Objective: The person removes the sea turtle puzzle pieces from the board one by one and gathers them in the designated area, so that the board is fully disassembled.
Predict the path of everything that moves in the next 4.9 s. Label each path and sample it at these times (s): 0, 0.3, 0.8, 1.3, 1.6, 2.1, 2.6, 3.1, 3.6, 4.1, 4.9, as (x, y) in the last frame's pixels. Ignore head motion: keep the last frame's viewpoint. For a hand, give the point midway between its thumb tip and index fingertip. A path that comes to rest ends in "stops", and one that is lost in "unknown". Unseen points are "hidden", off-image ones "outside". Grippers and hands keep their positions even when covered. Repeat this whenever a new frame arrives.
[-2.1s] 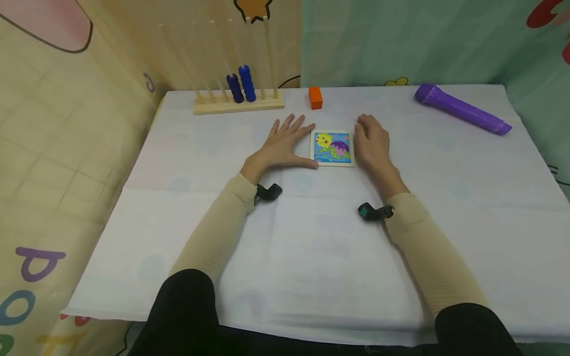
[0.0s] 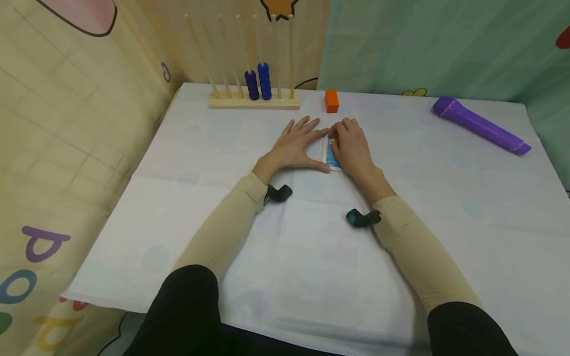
puzzle piece with yellow turtle face: hidden hidden hidden hidden hidden (332, 141) (340, 138) (341, 138) (371, 133) (388, 132) (389, 135)
right hand: (332, 135) (332, 132) (333, 133) (331, 133) (331, 131) (334, 130) (336, 136) (336, 136) (368, 128) (388, 130) (387, 132)

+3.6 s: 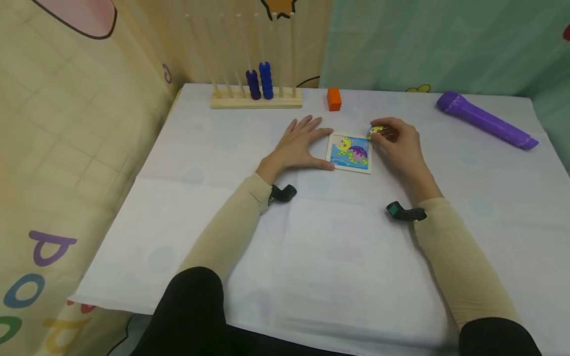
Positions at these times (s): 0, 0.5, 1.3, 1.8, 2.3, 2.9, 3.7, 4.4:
puzzle piece with yellow turtle face: (375, 131) (392, 129) (393, 133) stops
blue puzzle piece with yellow edge: (350, 142) (350, 142) (350, 142) (350, 142) (350, 142) (350, 143) (352, 140) (398, 127)
right hand: (372, 126) (392, 127) (390, 129) (375, 125) (343, 140) (340, 144) (351, 132) (405, 115)

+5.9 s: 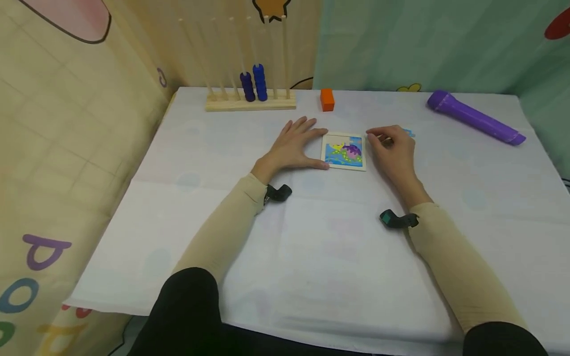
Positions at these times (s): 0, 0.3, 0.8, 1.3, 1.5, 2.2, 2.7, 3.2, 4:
blue corner puzzle piece with purple tip: (356, 141) (356, 141) (356, 144) (355, 144) (355, 145) (353, 143) (353, 146) (355, 145) (401, 126)
right hand: (369, 131) (353, 142) (349, 145) (349, 145) (350, 144) (349, 141) (349, 144) (349, 144) (398, 123)

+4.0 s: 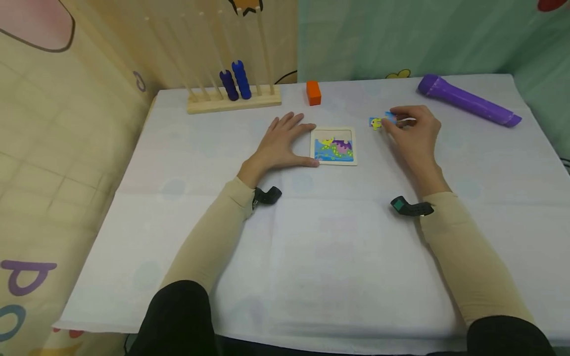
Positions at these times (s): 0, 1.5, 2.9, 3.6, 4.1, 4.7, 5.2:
blue corner puzzle piece with purple tip: (390, 117) (416, 125) stops
blue puzzle piece with yellow flipper: (322, 145) (322, 145) (321, 145) (323, 143) (324, 143) (373, 139) (374, 140)
right hand: (387, 113) (348, 127) (321, 141) (327, 134) (329, 134) (378, 130) (382, 132)

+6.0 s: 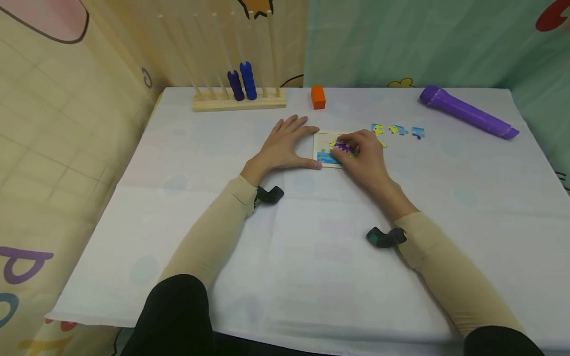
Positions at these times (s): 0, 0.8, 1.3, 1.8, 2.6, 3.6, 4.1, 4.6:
yellow, green and purple center puzzle piece: (336, 147) (336, 144) (337, 145) (359, 145) (397, 144) stops
right hand: (335, 144) (331, 144) (335, 139) (365, 132) (401, 138) (355, 143) (341, 148) (342, 145)

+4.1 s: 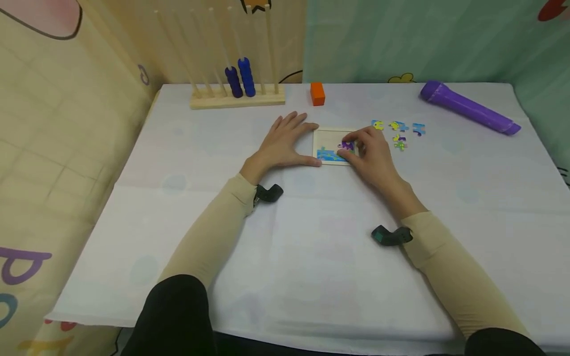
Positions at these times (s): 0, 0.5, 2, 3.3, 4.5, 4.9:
purple turtle shell puzzle piece: (346, 145) (347, 144) (413, 139) hidden (419, 144) (419, 144)
right hand: (341, 145) (342, 143) (423, 128) (391, 136) (319, 150) (323, 148)

